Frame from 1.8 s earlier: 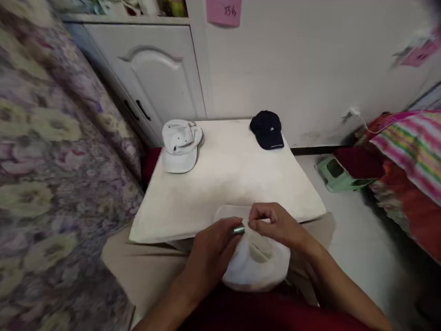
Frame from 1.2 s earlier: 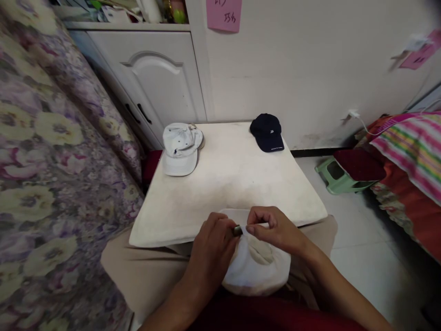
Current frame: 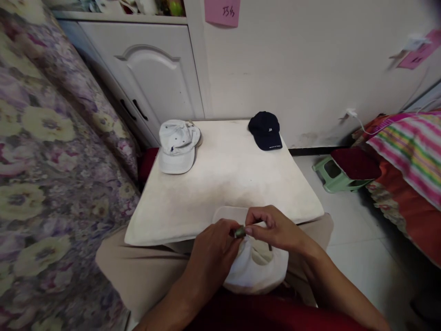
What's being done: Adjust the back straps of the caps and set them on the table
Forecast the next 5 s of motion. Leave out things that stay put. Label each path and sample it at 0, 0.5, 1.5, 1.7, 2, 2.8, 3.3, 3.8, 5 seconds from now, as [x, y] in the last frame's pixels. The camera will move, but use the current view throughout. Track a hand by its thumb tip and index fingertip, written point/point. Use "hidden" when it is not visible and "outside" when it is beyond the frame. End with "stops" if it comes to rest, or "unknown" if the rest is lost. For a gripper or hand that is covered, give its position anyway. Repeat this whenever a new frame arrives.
left hand: [238, 236]/[240, 235] [239, 235]/[241, 235] [241, 245]/[243, 225] [240, 239]/[243, 234] [236, 230]/[241, 239] [241, 237]/[241, 242] [242, 233]/[237, 243] [244, 238]/[235, 245] [241, 235]/[240, 248]
right hand: [245, 231]/[251, 234] [245, 232]/[252, 235] [251, 223]/[255, 228] [250, 223]/[255, 228] [248, 224]/[252, 229] [246, 228]/[251, 233] [248, 230]/[252, 236] [245, 233]/[252, 239] [243, 242]/[251, 236]

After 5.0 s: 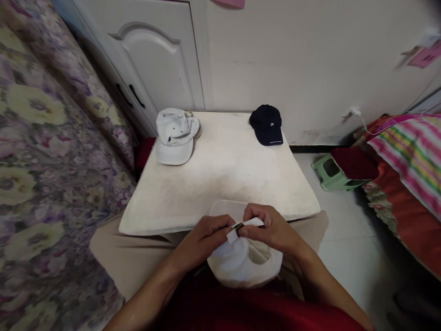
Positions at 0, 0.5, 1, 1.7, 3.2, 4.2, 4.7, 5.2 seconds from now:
white CK logo cap: [245, 252] [245, 252] [243, 251] [244, 250] [248, 242] [239, 236] [240, 234] [226, 211]
left hand: [237, 229]/[236, 241] [241, 232]/[234, 240] [234, 227]/[229, 234] [229, 221]/[224, 230] [214, 212]/[230, 216] [212, 205]/[217, 207] [218, 193]/[216, 208] [195, 158]/[200, 165]
right hand: [238, 236]/[247, 231] [239, 230]/[246, 227] [255, 213]/[254, 215] [265, 220]/[259, 212] [266, 187]/[262, 185] [258, 182]/[256, 180] [260, 181]/[255, 180] [265, 217]/[251, 208]

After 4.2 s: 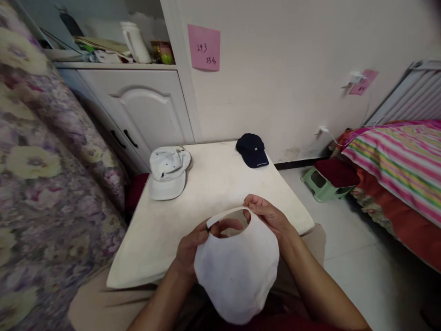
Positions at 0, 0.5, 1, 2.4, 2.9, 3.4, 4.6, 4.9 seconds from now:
white CK logo cap: [237, 265] [239, 263] [224, 240] [219, 249] [213, 253] [218, 243] [238, 244] [238, 249]
left hand: [209, 236]/[214, 238] [214, 224]/[214, 239] [191, 194]/[195, 200] unknown
right hand: [249, 207]/[247, 206] [251, 206]/[247, 206] [263, 241]/[249, 233] [248, 245]/[236, 235] [242, 247]/[231, 237] [244, 243]/[234, 232] [259, 215]/[247, 216] [259, 217]/[248, 218]

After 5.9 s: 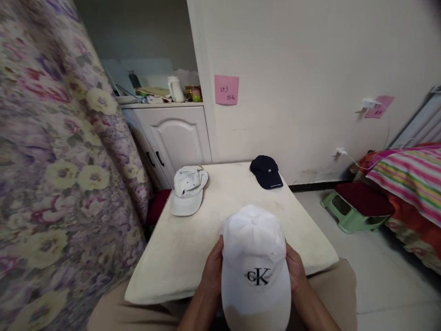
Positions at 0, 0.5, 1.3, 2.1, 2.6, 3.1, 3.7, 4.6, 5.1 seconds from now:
white CK logo cap: [255, 269] [254, 269] [254, 267] [258, 270] [256, 268] [244, 263] [254, 267] [252, 194] [231, 169]
left hand: [229, 236]/[242, 235] [227, 235]/[241, 234] [228, 236]/[240, 235] [228, 232]/[244, 230] [229, 230]/[245, 231] [222, 232]/[235, 234] [221, 218]/[239, 217] [228, 211]/[238, 212] [228, 214]/[236, 216]
right hand: [275, 239]/[263, 239] [274, 239]/[263, 238] [273, 237]/[262, 238] [277, 236]/[263, 235] [277, 234]/[263, 236] [267, 307]/[248, 280] [290, 302]/[268, 271] [271, 214]/[262, 201] [237, 179]/[237, 175]

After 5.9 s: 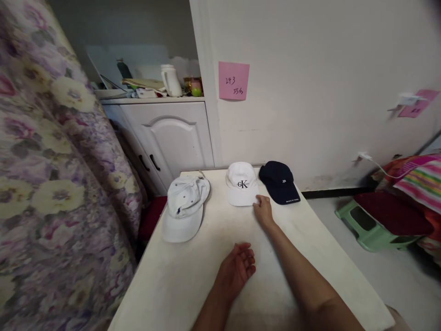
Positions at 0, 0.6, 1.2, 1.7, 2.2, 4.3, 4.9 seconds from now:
pale blue denim cap: [185, 209] [185, 209] [185, 209] [183, 210] [181, 193] outside outside
left hand: [240, 242]/[248, 246] [243, 249]/[247, 251] [167, 240]/[170, 237] [171, 234]/[172, 232] [172, 219]/[165, 207] [217, 324]/[215, 312] outside
right hand: [253, 199]/[255, 194] [252, 229]/[246, 223] [249, 248]/[245, 249] [249, 248]/[245, 248] [246, 248]/[245, 248] [358, 318]/[328, 299] outside

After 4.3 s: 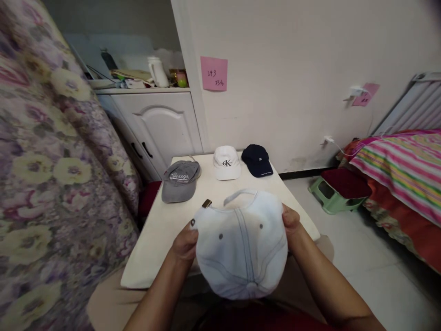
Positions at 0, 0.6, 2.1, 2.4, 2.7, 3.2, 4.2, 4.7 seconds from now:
pale blue denim cap: [241, 245] [245, 264] [245, 292] [244, 290] [243, 292] [243, 292] [238, 289] [236, 291]
left hand: [200, 230]/[199, 226] [210, 249]/[219, 241] [230, 253]/[226, 253] [226, 250]/[227, 255] [228, 249]/[231, 255] [228, 250]/[228, 254] [219, 258]/[222, 263] [221, 263]/[223, 270]
right hand: [275, 213]/[265, 211] [279, 241]/[269, 243] [254, 222]/[252, 232] [240, 248]/[236, 236] [230, 254]/[231, 245] [230, 251]/[229, 242] [237, 242]/[240, 247] [233, 250]/[238, 256]

